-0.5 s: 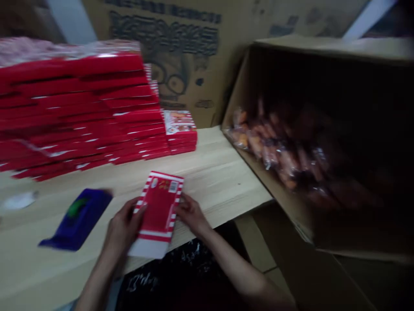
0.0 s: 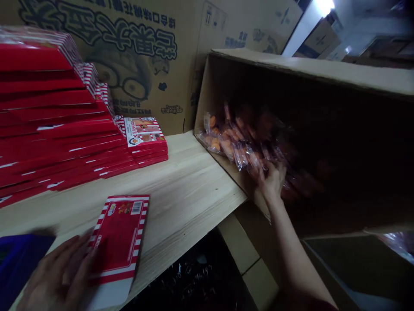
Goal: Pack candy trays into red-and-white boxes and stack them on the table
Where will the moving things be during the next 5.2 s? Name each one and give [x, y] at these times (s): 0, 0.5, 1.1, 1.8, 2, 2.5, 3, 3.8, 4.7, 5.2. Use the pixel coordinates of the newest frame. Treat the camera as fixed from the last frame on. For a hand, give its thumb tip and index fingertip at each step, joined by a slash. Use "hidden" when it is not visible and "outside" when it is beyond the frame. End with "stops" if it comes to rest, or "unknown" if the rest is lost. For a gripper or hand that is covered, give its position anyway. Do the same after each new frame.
red-and-white candy box: [115, 250] [118, 247] [113, 248] [110, 254] [117, 247] [140, 264] [146, 265] [145, 263] [149, 260] [147, 259]
plastic-wrapped candy tray: hidden [260, 167] [191, 201] hidden outside outside outside outside outside outside
right hand: [261, 166]/[261, 160] [256, 167]/[251, 164] [231, 191]/[224, 193] [148, 251]/[84, 258] [145, 248]/[74, 274] [150, 296]/[95, 284] [150, 302]/[96, 289] [141, 305]/[94, 281] [144, 298]/[102, 268] [141, 298]/[102, 267]

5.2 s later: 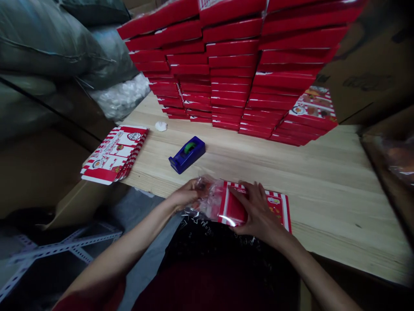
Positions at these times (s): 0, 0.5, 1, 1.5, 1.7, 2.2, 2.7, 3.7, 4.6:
red-and-white candy box: [254, 208] [254, 214] [247, 217] [251, 209] [253, 212] [244, 247] [240, 247] [243, 250] [239, 266]
plastic-wrapped candy tray: [205, 200] [210, 198] [212, 196] hidden hidden hidden hidden hidden hidden
right hand: [235, 224]/[230, 186] [229, 224]/[231, 186] [221, 226]/[226, 191] [225, 216]/[242, 184] [228, 215]/[251, 183] [262, 227]/[270, 204] [257, 234]/[248, 225] [278, 234]/[271, 218] [265, 235]/[260, 229]

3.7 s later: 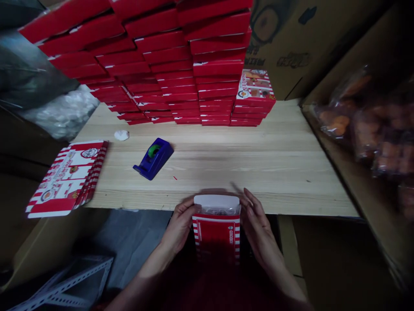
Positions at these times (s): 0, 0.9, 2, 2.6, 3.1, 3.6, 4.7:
red-and-white candy box: [217, 235] [214, 251] [213, 251] [212, 245] [209, 246] stops
left hand: [204, 206]/[208, 200] [193, 217]/[202, 211] [205, 217]/[211, 210] [206, 207]/[212, 207] [202, 208]/[206, 210] [213, 213]/[217, 216] [196, 224]/[206, 208]
right hand: [244, 210]/[238, 197] [232, 215]/[229, 210] [228, 217]/[224, 213] [221, 208]/[219, 208] [224, 209]/[214, 201] [225, 219]/[215, 203] [226, 222]/[217, 208]

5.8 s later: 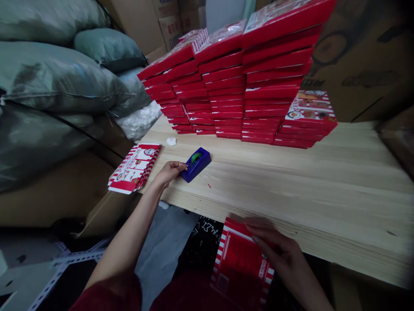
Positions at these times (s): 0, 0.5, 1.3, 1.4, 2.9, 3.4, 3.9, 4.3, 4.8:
red-and-white candy box: [243, 263] [238, 258] [268, 221] [262, 204] outside [312, 96] [319, 100] stops
red-and-white candy box: [133, 167] [133, 167] [133, 167] [133, 167] hidden hidden hidden [238, 228] [240, 237]
left hand: [190, 165]/[187, 170] [190, 166]/[188, 168] [186, 178]/[186, 178] [202, 185]/[206, 183] unknown
right hand: [255, 238]/[247, 230] [248, 234]/[240, 226] [303, 229]/[297, 213] [295, 218]/[283, 201] outside [315, 124]/[312, 111] [275, 202]/[267, 179] [265, 236]/[254, 218] [257, 245]/[247, 227]

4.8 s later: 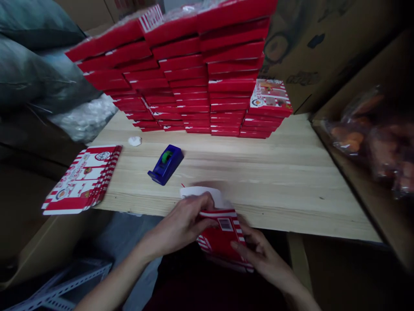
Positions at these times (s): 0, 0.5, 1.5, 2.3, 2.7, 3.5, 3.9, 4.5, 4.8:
red-and-white candy box: [218, 230] [235, 241] [224, 231] [221, 242] [221, 247] [221, 253] [222, 255] [225, 261] [224, 256]
left hand: [216, 219]/[213, 217] [213, 230]/[211, 207] [210, 224]/[212, 211] [201, 202]/[202, 200] [204, 202]/[203, 210] [207, 208]/[209, 200] [211, 208]/[218, 203] [217, 219]/[223, 216] [219, 211]/[227, 207]
right hand: [231, 240]/[222, 224] [249, 226]/[243, 220] [246, 226]/[238, 211] [245, 216]/[242, 196] [241, 209]/[238, 205] [239, 217]/[233, 197] [242, 213]/[238, 208] [241, 223]/[232, 212] [237, 215]/[229, 208]

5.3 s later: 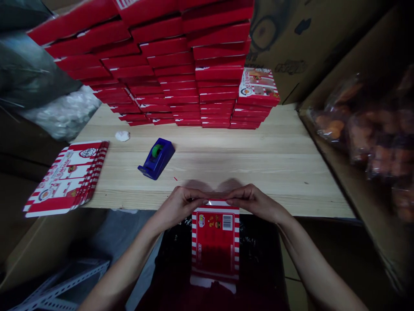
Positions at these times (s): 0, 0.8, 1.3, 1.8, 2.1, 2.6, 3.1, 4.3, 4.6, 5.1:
red-and-white candy box: [215, 243] [217, 248] [217, 249] [223, 234] [219, 239] [216, 236] [232, 179] [238, 182] [211, 184] [211, 178]
left hand: [208, 202]/[217, 198] [206, 217]/[220, 200] [194, 204]/[197, 194] [148, 161]/[147, 168] [149, 165]/[146, 169] [140, 164]/[142, 167] [141, 173]/[143, 171] [208, 180]/[210, 170] [200, 172]/[201, 169] unknown
right hand: [226, 203]/[219, 201] [237, 218]/[227, 206] [225, 214]/[217, 206] [239, 204]/[234, 197] [238, 211]/[231, 204] [235, 209]/[229, 201] [257, 185]/[250, 171] [285, 164]/[281, 152] [249, 174]/[244, 172] outside

